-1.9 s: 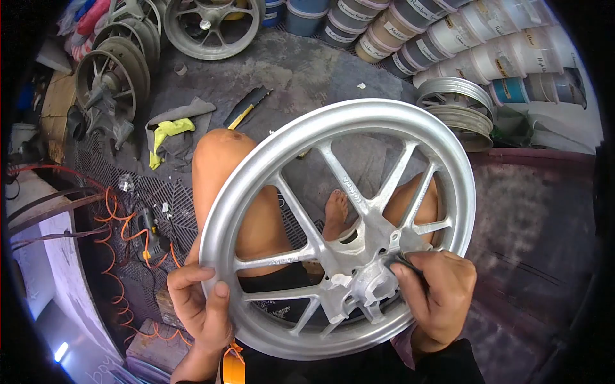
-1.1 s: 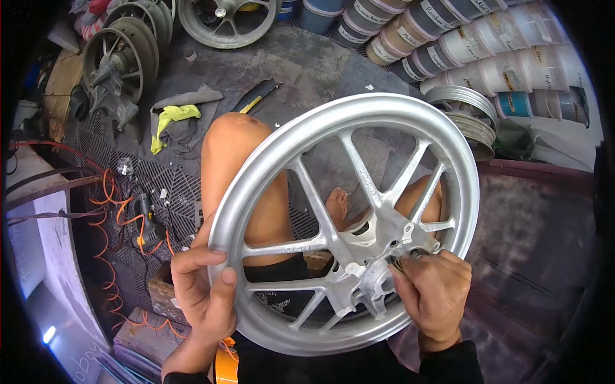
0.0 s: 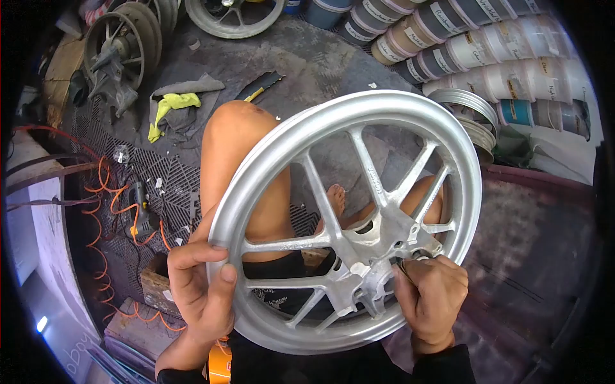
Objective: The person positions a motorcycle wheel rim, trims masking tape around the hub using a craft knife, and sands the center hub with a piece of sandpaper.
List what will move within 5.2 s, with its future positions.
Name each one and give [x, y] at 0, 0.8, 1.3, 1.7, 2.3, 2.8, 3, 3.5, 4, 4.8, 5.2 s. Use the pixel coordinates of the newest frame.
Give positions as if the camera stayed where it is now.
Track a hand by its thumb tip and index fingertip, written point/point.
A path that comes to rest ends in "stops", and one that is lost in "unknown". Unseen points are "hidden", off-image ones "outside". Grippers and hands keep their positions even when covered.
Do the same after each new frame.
folded dark sandpaper piece: [401, 267] [413, 269] [409, 273] [400, 272] [402, 269] [393, 274] [402, 280] [393, 288] [405, 288] [382, 290] [417, 278]
right hand: [396, 284]/[412, 279] [404, 277]/[423, 272] [398, 280]/[419, 276] [393, 280]/[421, 279] [397, 277]/[419, 273] [390, 282]/[414, 278] [391, 286]/[415, 279] [388, 290]/[410, 284] [389, 296]/[409, 283] [383, 297]/[401, 280] [399, 292]/[418, 280]

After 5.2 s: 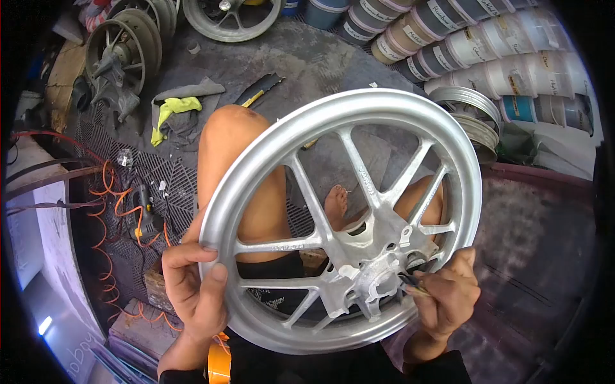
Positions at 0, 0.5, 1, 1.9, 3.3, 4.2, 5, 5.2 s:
silver motorcycle wheel rim: [348, 225] [347, 223] [347, 224] [343, 228] [339, 238] [333, 245] stops
folded dark sandpaper piece: [410, 280] [411, 280] [381, 291] [383, 283] [397, 290] [376, 301] [389, 284] [396, 281]
right hand: [391, 295]/[411, 283] [387, 296]/[403, 281] [391, 292]/[398, 283] [397, 288]/[405, 280] [396, 298]/[399, 290] [389, 302]/[388, 299] [379, 298]/[396, 285] [381, 295]/[397, 284]

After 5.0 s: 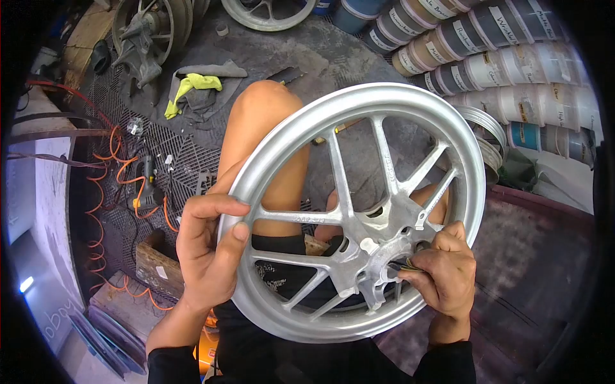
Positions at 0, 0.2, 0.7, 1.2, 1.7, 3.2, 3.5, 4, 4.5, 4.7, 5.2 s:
silver motorcycle wheel rim: [357, 216] [356, 216] [357, 216] [356, 218] [356, 219] [356, 211] [358, 211] [367, 206] [376, 198] [389, 196] [408, 171]
folded dark sandpaper piece: [401, 267] [408, 263] [382, 275] [402, 271] [392, 281] [432, 251] [438, 287] [410, 333] [446, 297] [445, 283] [412, 251]
left hand: [244, 229]/[237, 209] [244, 230]/[235, 210] [242, 227]/[237, 210] [243, 227]/[238, 208] [244, 226]/[239, 207] [245, 230]/[233, 208] [293, 300]/[280, 274] [377, 339]/[394, 315] [386, 274]/[404, 210] [396, 250]/[405, 175] [339, 212]/[277, 113]
right hand: [390, 281]/[408, 267] [392, 277]/[409, 266] [399, 277]/[405, 267] [394, 286]/[405, 274] [397, 287]/[404, 274] [415, 255]/[432, 250] [417, 305]/[444, 285] [386, 339]/[408, 321] [423, 303]/[438, 286] [426, 286]/[440, 272] [412, 255]/[419, 246]

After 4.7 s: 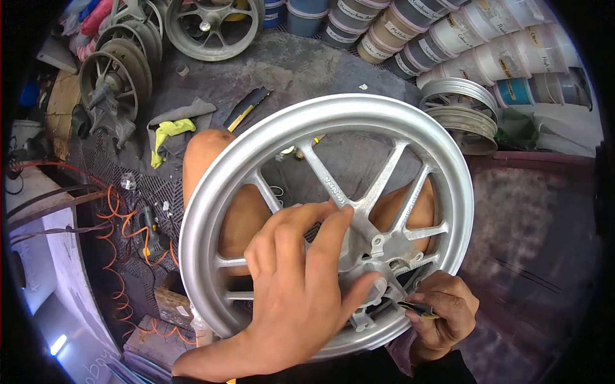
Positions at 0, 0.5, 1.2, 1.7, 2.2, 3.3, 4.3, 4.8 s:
silver motorcycle wheel rim: [333, 228] [325, 213] [307, 220] [306, 221] [294, 227] [267, 233] [261, 243] [252, 253]
folded dark sandpaper piece: [419, 309] [378, 278] [382, 281] [361, 293] [362, 281] [392, 281] [349, 297] [365, 298]
left hand: [356, 281]/[333, 212] [246, 276]/[168, 203] [217, 283]/[181, 242] [215, 278]/[187, 247] [214, 271]/[189, 252] [208, 278]/[188, 258] [204, 275]/[188, 259] [203, 273]/[188, 258]
right hand: [396, 315]/[412, 298] [380, 281]/[382, 274] [387, 285]/[388, 282] [374, 289]/[375, 294] [374, 292]/[374, 287] [369, 287]/[389, 274] [353, 301]/[363, 294] [352, 311]/[349, 298]

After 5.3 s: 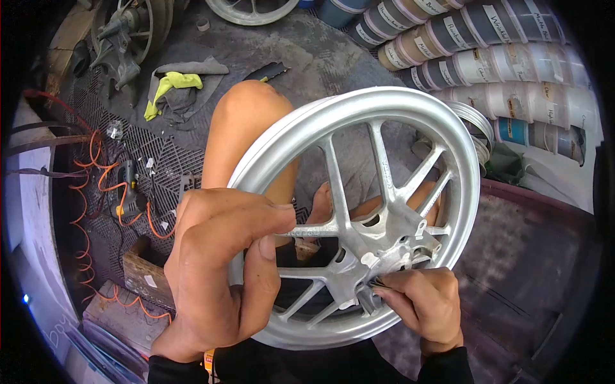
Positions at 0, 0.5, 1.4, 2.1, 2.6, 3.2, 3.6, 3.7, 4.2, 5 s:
silver motorcycle wheel rim: [357, 221] [353, 223] [350, 233] [356, 243] [361, 242] [362, 241] [362, 240] [367, 240] [371, 218] [355, 216]
folded dark sandpaper piece: [377, 283] [401, 280] [382, 282] [378, 293] [402, 273] [404, 263] [424, 267] [459, 260] [481, 164] [469, 258]
left hand: [260, 236]/[263, 212] [259, 237]/[262, 215] [256, 237]/[265, 214] [257, 237]/[268, 211] [257, 237]/[270, 213] [259, 241]/[266, 214] [256, 238]/[263, 212] [251, 240]/[255, 211] [256, 299]/[178, 230] [406, 231]/[426, 207]
right hand: [380, 292]/[394, 278] [388, 290]/[415, 281] [390, 289]/[402, 285] [391, 301]/[401, 295] [386, 295]/[410, 286] [391, 274]/[415, 268] [413, 273]/[431, 270] [459, 259]/[472, 253] [494, 166]/[486, 159] [474, 261]/[468, 251]

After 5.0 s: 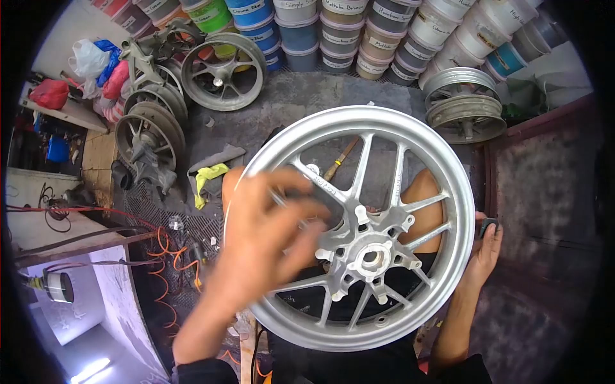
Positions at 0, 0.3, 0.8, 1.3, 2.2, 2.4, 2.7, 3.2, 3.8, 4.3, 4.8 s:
silver motorcycle wheel rim: [352, 230] [352, 226] [353, 224] [335, 222] [284, 237] [284, 238] [283, 240] [280, 245] [272, 247] [270, 250] [269, 253]
folded dark sandpaper piece: [488, 227] [488, 230] [483, 236] [417, 267] [358, 273] [354, 272] [365, 262] [358, 263] [348, 264] [352, 270] [353, 270]
left hand: [315, 233]/[317, 211] [349, 259]/[354, 242] [337, 253]/[335, 246] [253, 237]/[237, 204] [245, 239]/[237, 207] [245, 239]/[238, 208] [244, 240]/[236, 212] [244, 242]/[233, 218] stops
right hand: [494, 227]/[484, 220] [493, 232]/[488, 223] [483, 240]/[483, 232] [405, 272]/[417, 258] [368, 281]/[363, 265] [367, 277]/[359, 262] [374, 271]/[368, 256] [352, 267]/[355, 260] [345, 269]/[353, 265] [348, 275]/[353, 268] [345, 280]/[347, 271]

